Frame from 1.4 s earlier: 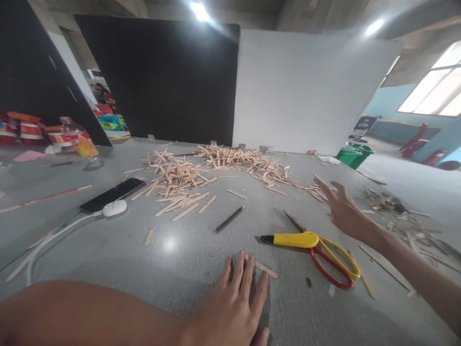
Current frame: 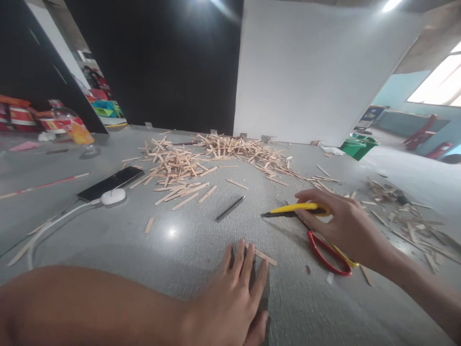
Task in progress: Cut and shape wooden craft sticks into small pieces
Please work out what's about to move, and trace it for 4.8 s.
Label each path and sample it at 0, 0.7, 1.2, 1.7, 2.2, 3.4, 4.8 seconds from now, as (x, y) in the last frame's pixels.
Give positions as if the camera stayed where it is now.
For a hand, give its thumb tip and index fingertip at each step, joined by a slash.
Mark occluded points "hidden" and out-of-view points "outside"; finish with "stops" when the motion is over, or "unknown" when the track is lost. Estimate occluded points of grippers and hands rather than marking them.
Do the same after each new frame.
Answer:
yellow utility knife: (295, 209) (301, 224) (312, 247) (324, 273) (326, 270) (324, 274) (330, 281)
wooden craft stick: (262, 256) (263, 256) (262, 259) (264, 260) (268, 261) stops
left hand: (271, 317)/(268, 263) (270, 315)/(268, 263) (264, 317)/(272, 267) (258, 318)/(275, 267) (272, 319)/(281, 266) (276, 333)/(282, 273) outside/(281, 284)
right hand: (298, 209)/(295, 203) (280, 225)/(278, 226) unknown

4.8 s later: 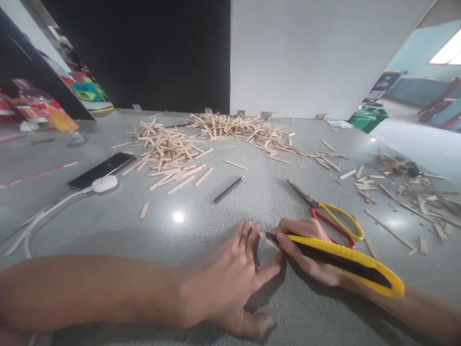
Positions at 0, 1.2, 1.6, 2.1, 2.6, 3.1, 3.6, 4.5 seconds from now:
left hand: (276, 329)/(280, 260) (275, 330)/(283, 255) (275, 332)/(282, 253) (276, 331)/(282, 253) (277, 335)/(287, 254) (277, 326)/(283, 250) (275, 325)/(283, 249) (274, 324)/(283, 253)
right hand: (274, 237)/(289, 252) (275, 237)/(274, 243) (275, 237)/(272, 241) (274, 238)/(271, 240) (273, 240)/(280, 251) (272, 240)/(289, 252) (274, 238)/(290, 252) (274, 238)/(270, 241)

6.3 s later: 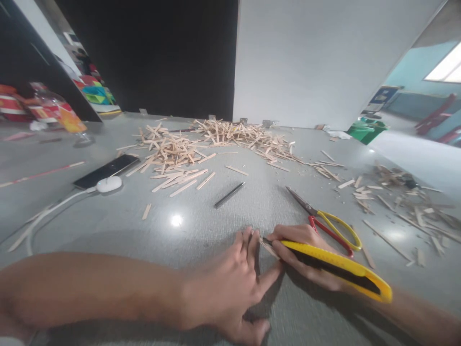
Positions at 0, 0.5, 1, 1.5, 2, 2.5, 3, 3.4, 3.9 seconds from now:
yellow utility knife: (326, 261) (330, 262) (343, 262) (327, 258) (327, 260) (327, 262) (328, 260) stops
right hand: (271, 245)/(285, 258) (272, 246)/(290, 259) (279, 239)/(281, 252) (273, 243)/(270, 247) (273, 242)/(273, 250) (273, 246)/(277, 255) (272, 247)/(286, 259) (273, 248)/(289, 259) (274, 245)/(290, 259)

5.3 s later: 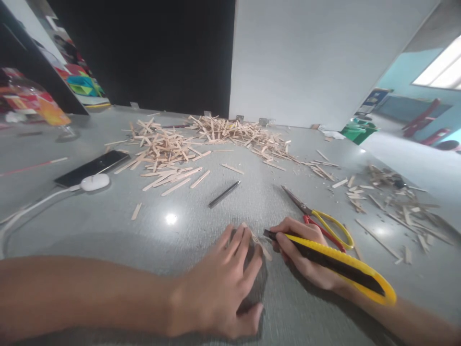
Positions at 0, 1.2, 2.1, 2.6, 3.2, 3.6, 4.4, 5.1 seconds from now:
yellow utility knife: (327, 259) (319, 250) (321, 255) (323, 258) (327, 261) (326, 263) (329, 257) (326, 220)
wooden craft stick: (259, 244) (264, 242) (263, 242) (264, 242) (265, 243) (264, 244) (266, 245) (247, 238)
left hand: (262, 312)/(262, 250) (262, 313)/(268, 249) (268, 317)/(275, 253) (267, 318)/(276, 253) (265, 312)/(276, 250) (264, 315)/(277, 251) (265, 319)/(277, 252) (238, 240)/(240, 247)
right hand: (275, 234)/(273, 241) (272, 236)/(268, 241) (270, 236)/(279, 251) (271, 238)/(280, 253) (272, 242)/(282, 257) (275, 242)/(279, 253) (280, 235)/(280, 248) (311, 214)/(298, 181)

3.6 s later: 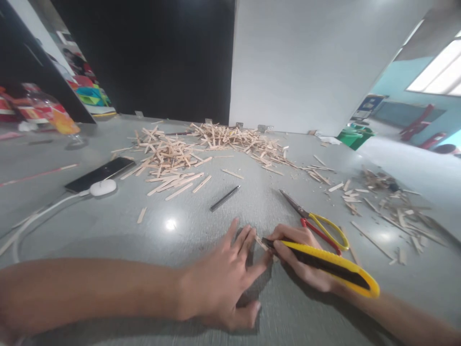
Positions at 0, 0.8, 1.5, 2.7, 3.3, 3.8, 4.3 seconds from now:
yellow utility knife: (320, 260) (322, 255) (318, 220) hidden hidden hidden (289, 248)
wooden craft stick: (263, 244) (265, 246) (247, 238) (276, 229) (275, 229) (266, 231) (259, 241)
left hand: (263, 311)/(275, 251) (264, 314)/(275, 252) (238, 240)/(240, 247) (253, 226)/(251, 253) (249, 228)/(251, 251) (259, 229)/(251, 250) (253, 238)/(243, 249)
right hand: (272, 242)/(277, 253) (277, 236)/(278, 248) (304, 214)/(293, 185) unknown

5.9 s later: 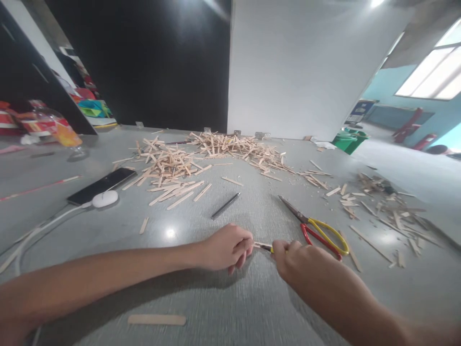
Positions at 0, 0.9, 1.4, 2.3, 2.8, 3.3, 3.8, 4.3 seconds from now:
yellow utility knife: (281, 253) (289, 257) (292, 258) (298, 260) (296, 249) (295, 240) (288, 242) (287, 244)
wooden craft stick: (259, 245) (262, 224) (260, 219) (262, 226) (244, 215) (258, 238) (258, 242) (258, 242)
left hand: (254, 245)/(245, 258) (247, 233)/(250, 243) (249, 228)/(246, 248) (250, 241)/(248, 251) (245, 220)/(244, 238) (254, 236)/(243, 251) (251, 242)/(243, 253) (251, 242)/(243, 253)
right hand: (298, 253)/(292, 263) (280, 266)/(282, 266) unknown

